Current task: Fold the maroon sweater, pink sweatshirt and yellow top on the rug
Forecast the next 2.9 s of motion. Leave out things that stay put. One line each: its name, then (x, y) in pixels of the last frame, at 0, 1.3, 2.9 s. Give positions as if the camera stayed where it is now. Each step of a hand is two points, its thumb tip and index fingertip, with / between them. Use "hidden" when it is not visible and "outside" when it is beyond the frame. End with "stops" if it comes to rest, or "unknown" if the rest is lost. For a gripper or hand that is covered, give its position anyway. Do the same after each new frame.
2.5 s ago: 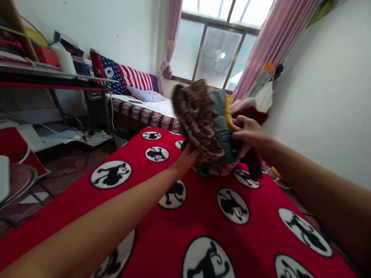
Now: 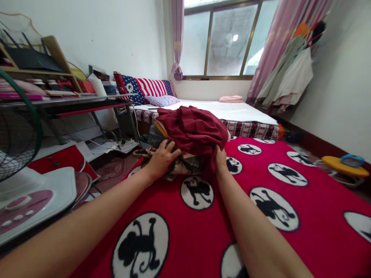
pile of folded clothes: (165, 157) (159, 167) (159, 167)
maroon sweater: (194, 133) outside (216, 229)
left hand: (173, 159)/(183, 151) (174, 216)/(172, 191) (149, 205)/(154, 200)

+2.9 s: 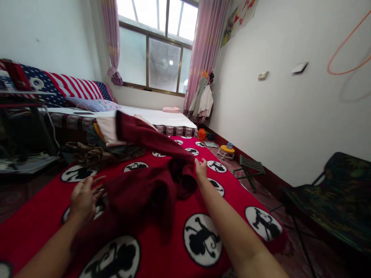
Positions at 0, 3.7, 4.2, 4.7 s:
maroon sweater: (148, 181) (170, 177) (175, 191) (181, 206)
left hand: (96, 175)/(100, 175) (119, 178)/(129, 177) unknown
right hand: (196, 154)/(199, 151) (223, 186)/(218, 189) unknown

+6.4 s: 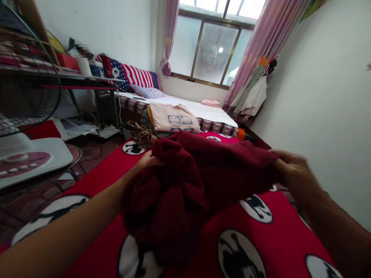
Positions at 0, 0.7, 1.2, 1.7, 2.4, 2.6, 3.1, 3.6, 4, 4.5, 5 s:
maroon sweater: (185, 181) (198, 186) (204, 189) (196, 200) (199, 200) (196, 203) (197, 208) (196, 168) (191, 169) (203, 161) (191, 201)
right hand: (261, 158)/(258, 161) (219, 195)/(218, 185) (236, 205)/(224, 204) (252, 184)/(248, 178) (292, 190)/(291, 186) (271, 188)/(266, 178) (249, 179)/(252, 183) (250, 191)/(248, 182) (222, 201)/(226, 184) (270, 182)/(263, 176) (259, 233)/(247, 223)

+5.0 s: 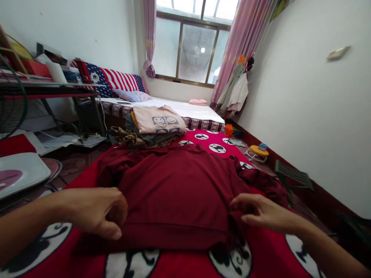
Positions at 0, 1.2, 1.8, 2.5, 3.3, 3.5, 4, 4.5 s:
maroon sweater: (177, 197) (189, 195) (186, 189) (180, 194) (180, 194) (178, 194) (188, 193) (196, 195)
left hand: (113, 230)/(117, 230) (165, 147)/(165, 144) (185, 159)/(183, 150) (177, 162)/(174, 154) (134, 189)/(146, 182) (114, 183)/(111, 166) (111, 120)/(109, 121) (169, 179)/(173, 161)
right hand: (242, 217)/(232, 210) (225, 157)/(227, 154) (207, 148)/(207, 147) (210, 162)/(213, 157) (187, 175)/(184, 170) (188, 174)/(183, 171) (180, 180)/(172, 181) (178, 181)/(172, 181)

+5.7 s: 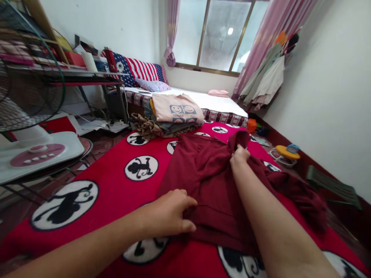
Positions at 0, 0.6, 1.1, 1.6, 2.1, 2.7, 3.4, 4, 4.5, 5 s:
maroon sweater: (217, 189) (213, 194) (214, 183) (213, 185) (224, 193) (220, 193) (209, 192) (214, 190) (220, 188) (218, 194)
left hand: (196, 220)/(198, 207) (195, 169)/(193, 160) (195, 169)/(193, 156) (193, 167)/(186, 155) (194, 166)/(186, 154) (194, 165)/(188, 155) (189, 137)/(190, 137) (189, 155)/(192, 152) (165, 201)/(167, 204) (206, 169)/(205, 158)

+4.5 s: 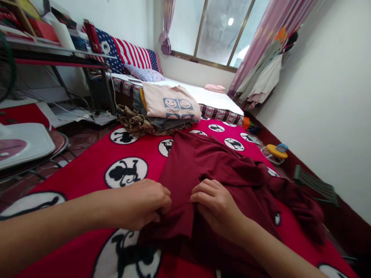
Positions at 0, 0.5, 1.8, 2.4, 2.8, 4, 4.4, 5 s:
maroon sweater: (217, 197) (215, 202) (215, 202) (214, 204) (211, 201) (208, 200) stops
left hand: (154, 218)/(157, 223) (202, 174)/(201, 161) (202, 175)/(202, 164) (176, 145)/(176, 141) (185, 154)/(179, 143) (171, 146)/(178, 136) (149, 129)/(153, 116) (182, 123)/(187, 113)
right hand: (194, 205)/(188, 209) (264, 161)/(262, 155) (317, 173)/(318, 174) (247, 143)/(244, 141) (235, 164)/(235, 159) (228, 158)/(228, 151) (218, 155)/(215, 152) (222, 145)/(213, 146)

